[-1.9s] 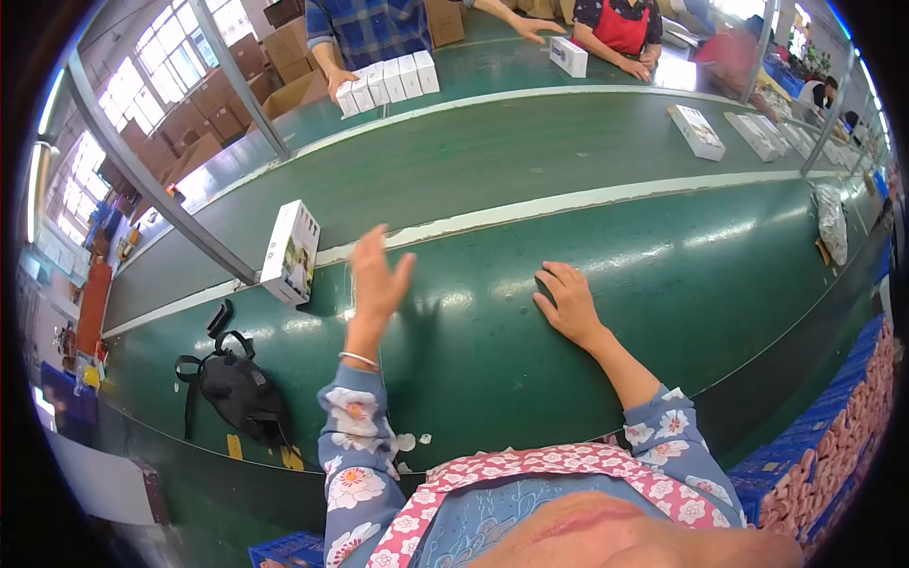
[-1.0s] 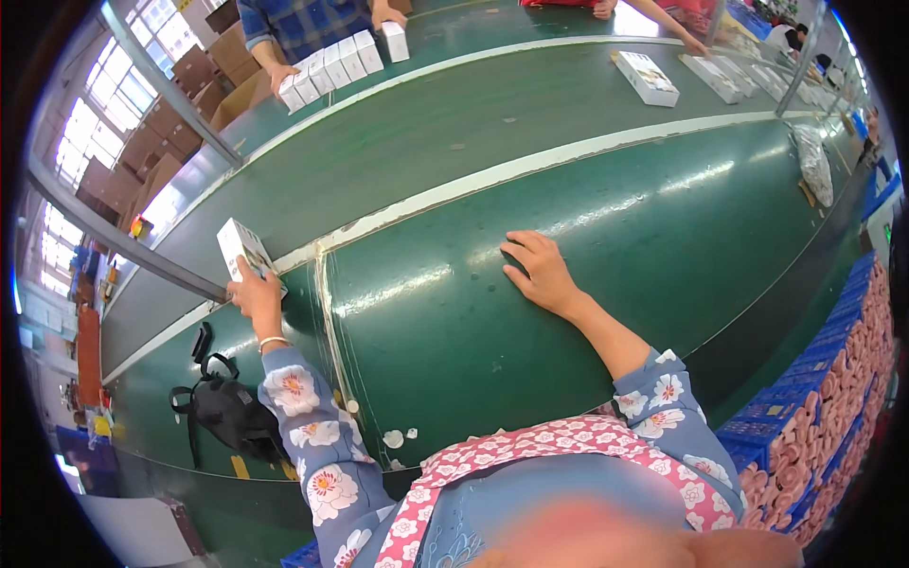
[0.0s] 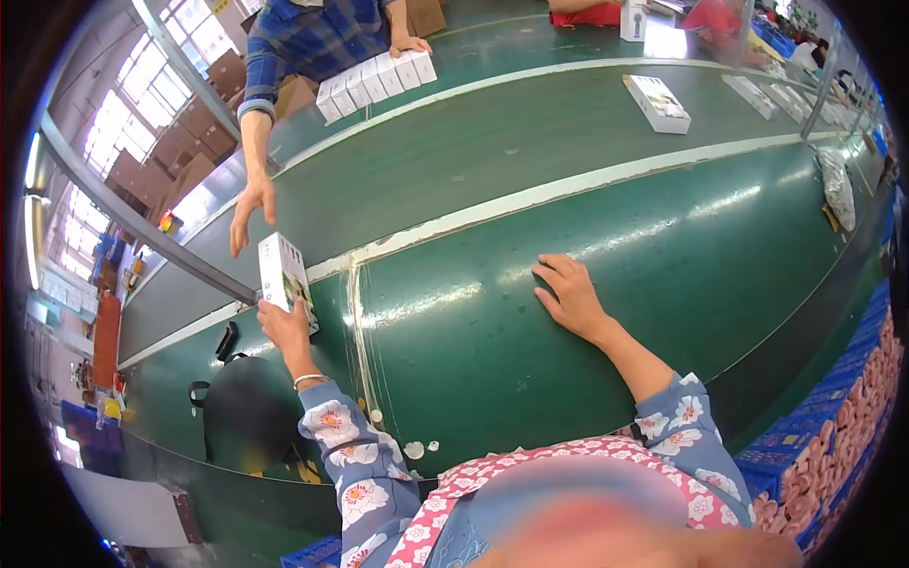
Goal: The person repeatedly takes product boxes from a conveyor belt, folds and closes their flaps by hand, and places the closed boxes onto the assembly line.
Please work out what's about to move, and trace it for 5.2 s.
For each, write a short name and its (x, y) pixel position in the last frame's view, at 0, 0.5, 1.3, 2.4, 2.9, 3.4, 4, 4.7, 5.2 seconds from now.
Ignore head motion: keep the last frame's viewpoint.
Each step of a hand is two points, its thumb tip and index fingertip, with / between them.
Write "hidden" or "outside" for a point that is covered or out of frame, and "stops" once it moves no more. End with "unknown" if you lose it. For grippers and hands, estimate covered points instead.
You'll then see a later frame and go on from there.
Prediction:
white printed product box: (286, 278) (302, 253) (319, 103) (319, 103) hidden hidden hidden hidden hidden
white printed product box: (658, 104) (658, 104) (634, 100) (566, 276) (624, 339) (586, 333) (533, 344) (569, 289) (327, 233)
left hand: (297, 299)/(265, 303) (305, 267)/(253, 262) (540, 288)/(536, 260) (567, 252)/(505, 203) (547, 322)/(522, 289) (561, 328)/(499, 237) (584, 341)/(529, 246) (575, 331)/(549, 264) (328, 257)/(298, 231)
right hand: (540, 291)/(539, 270) (538, 292)/(538, 271) (604, 131)/(637, 101) (561, 366)/(614, 294) (587, 286)/(562, 249) (554, 320)/(535, 296) (580, 321)/(554, 301) (656, 225)/(607, 168) (560, 294)/(555, 271)

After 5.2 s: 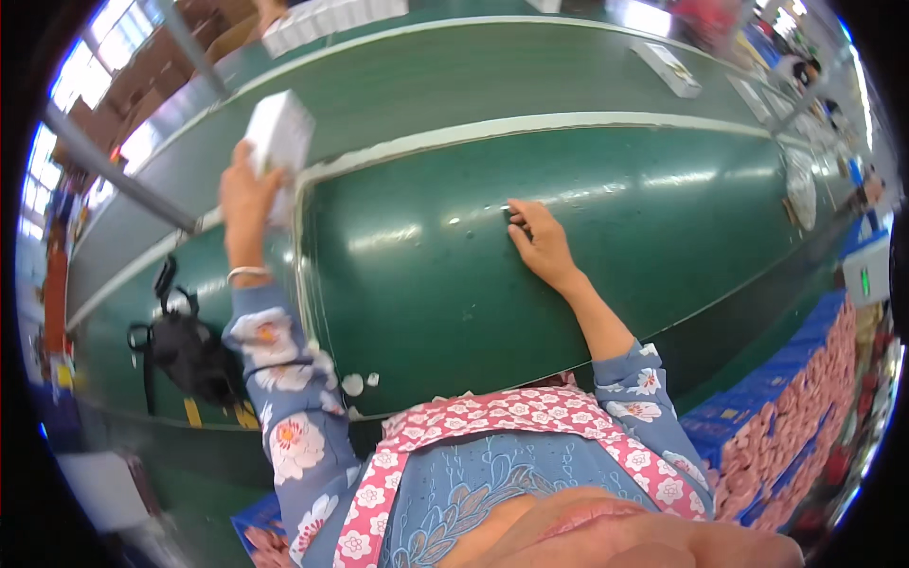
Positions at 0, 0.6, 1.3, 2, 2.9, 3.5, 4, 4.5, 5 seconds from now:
white printed product box: (278, 145) (233, 196) stops
white printed product box: (666, 68) (666, 68) (666, 68) (666, 68) (666, 68) (666, 68) (614, 42) (772, 62) (832, 495)
left hand: (277, 172)/(248, 143) (284, 176)/(254, 146) (479, 224)/(472, 221) (294, 165)/(317, 157) (261, 168)/(274, 147) (465, 245)/(465, 230) (466, 246)/(467, 233) (564, 178)/(508, 105) (554, 210)/(529, 141)
right hand: (515, 229)/(513, 204) (513, 226)/(513, 207) (491, 206)/(498, 198) (527, 173)/(519, 168) (516, 188)/(514, 178) (609, 105)/(644, 81) (604, 93)/(645, 76) (608, 153)/(677, 133) (634, 156)/(608, 125)

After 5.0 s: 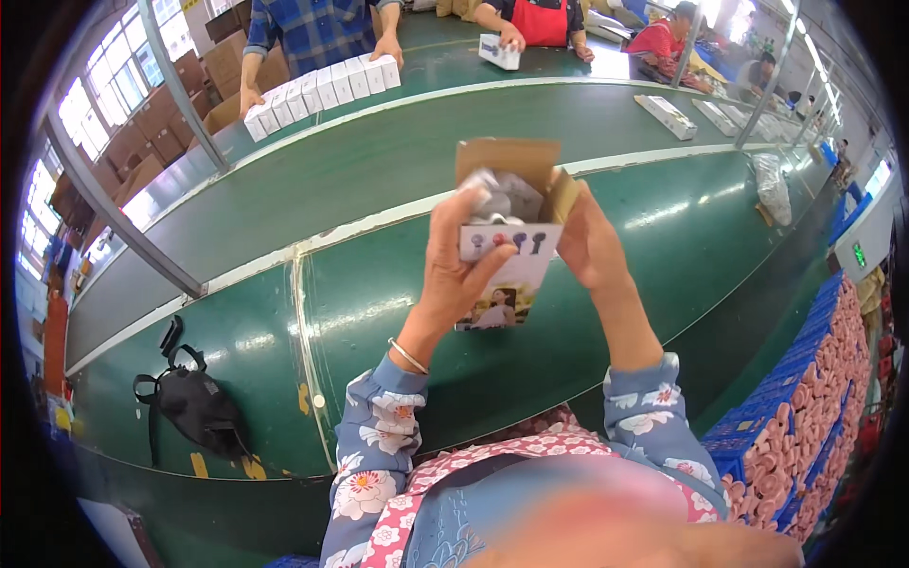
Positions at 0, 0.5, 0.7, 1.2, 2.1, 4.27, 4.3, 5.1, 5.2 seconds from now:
white printed product box: (507, 248) (499, 265) (482, 259) (473, 276) (471, 262) (521, 261) (522, 261) (452, 244) (376, 230)
left hand: (508, 250)/(477, 196) (501, 259)/(487, 238) (500, 265)/(440, 211) (517, 281)/(471, 209) (514, 272)/(454, 223) (480, 242)/(459, 244) (477, 238)/(459, 245) (449, 294)/(417, 257) (382, 263)/(346, 246)
right hand: (569, 192)/(548, 171) (536, 238)/(508, 217) (548, 273)/(510, 237) (516, 249)/(494, 230) (506, 289)/(485, 239) (494, 258)/(500, 252) (496, 256)/(501, 252) (493, 262)/(494, 220) (478, 273)/(487, 240)

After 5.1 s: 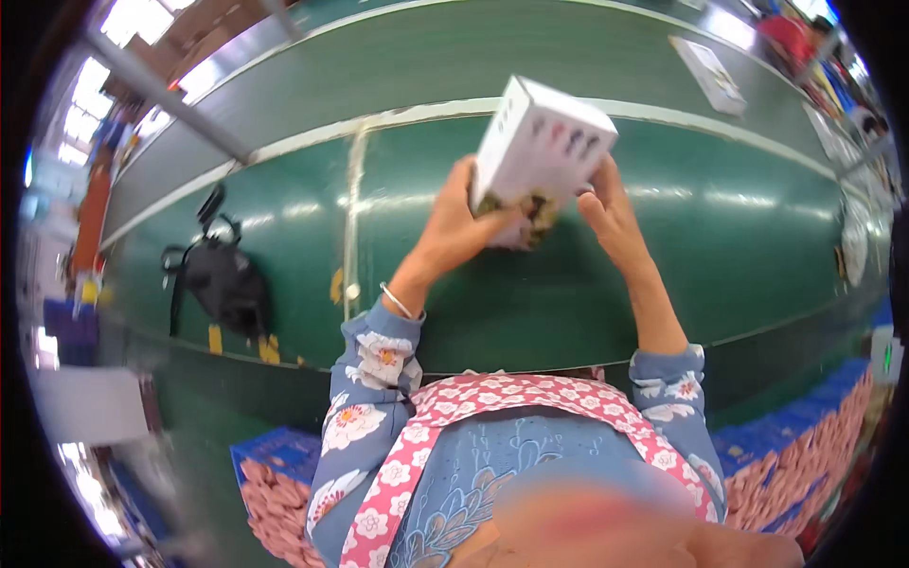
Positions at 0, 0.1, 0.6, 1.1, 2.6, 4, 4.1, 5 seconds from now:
white printed product box: (537, 159) (450, 123) (258, 157) (268, 156) stops
white printed product box: (709, 75) (709, 75) (709, 75) (693, 71) (712, 331) (693, 327) (676, 322) (646, 265)
left hand: (519, 212)/(490, 162) (449, 161)/(409, 134) (258, 170)/(227, 159) (491, 209)/(486, 156) (573, 268)/(549, 203) (548, 276)/(554, 194) (557, 297)/(563, 210) (568, 295)/(555, 238)
right hand: (578, 192)/(588, 144) (555, 196)/(572, 161) (535, 222)/(539, 189) (678, 101)/(723, 83) (626, 228)/(622, 165) (571, 322)/(564, 260) (564, 332)/(562, 272) (634, 239)/(678, 176)

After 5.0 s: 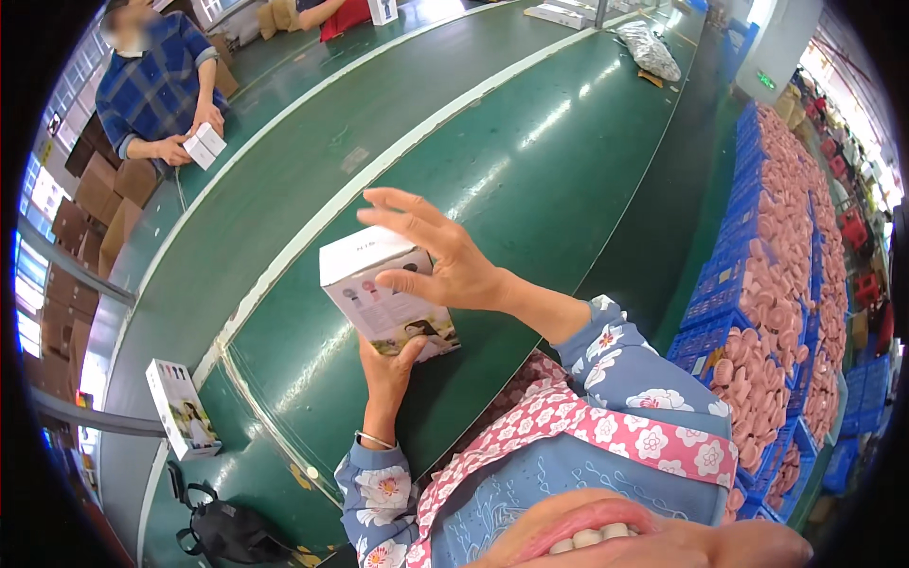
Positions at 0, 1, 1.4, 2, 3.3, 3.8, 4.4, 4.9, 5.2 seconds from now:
white printed product box: (386, 294) (391, 279) (309, 281) (206, 396) (216, 388) stops
left hand: (424, 338)/(384, 311) (427, 344)/(388, 309) (337, 315)/(288, 302) (218, 410)/(191, 428) (408, 282)/(396, 283) (413, 286)/(405, 291) stops
right hand: (382, 281)/(366, 219) (395, 246)/(394, 185) (410, 217)/(415, 195) (419, 241)/(415, 217) (429, 232)/(425, 220) (426, 242)/(426, 241) (426, 248)/(423, 243) (424, 261)/(422, 251) (424, 264)/(421, 253)

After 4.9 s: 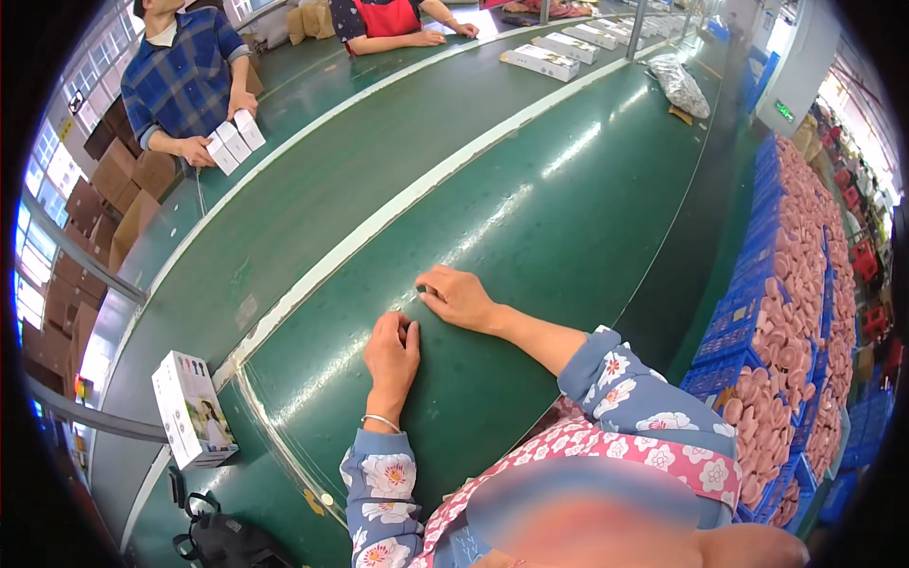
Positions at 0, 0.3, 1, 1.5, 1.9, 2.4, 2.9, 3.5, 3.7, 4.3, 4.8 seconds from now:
right hand: (424, 297)/(422, 287) (425, 301)/(422, 288) (421, 303)/(415, 288) (425, 305)/(419, 291) (421, 286)/(417, 276) (430, 293)/(418, 286) (432, 299)/(426, 296) (717, 342)/(603, 400) (818, 383)/(714, 490) (841, 449)/(732, 498) (647, 467)/(584, 453)

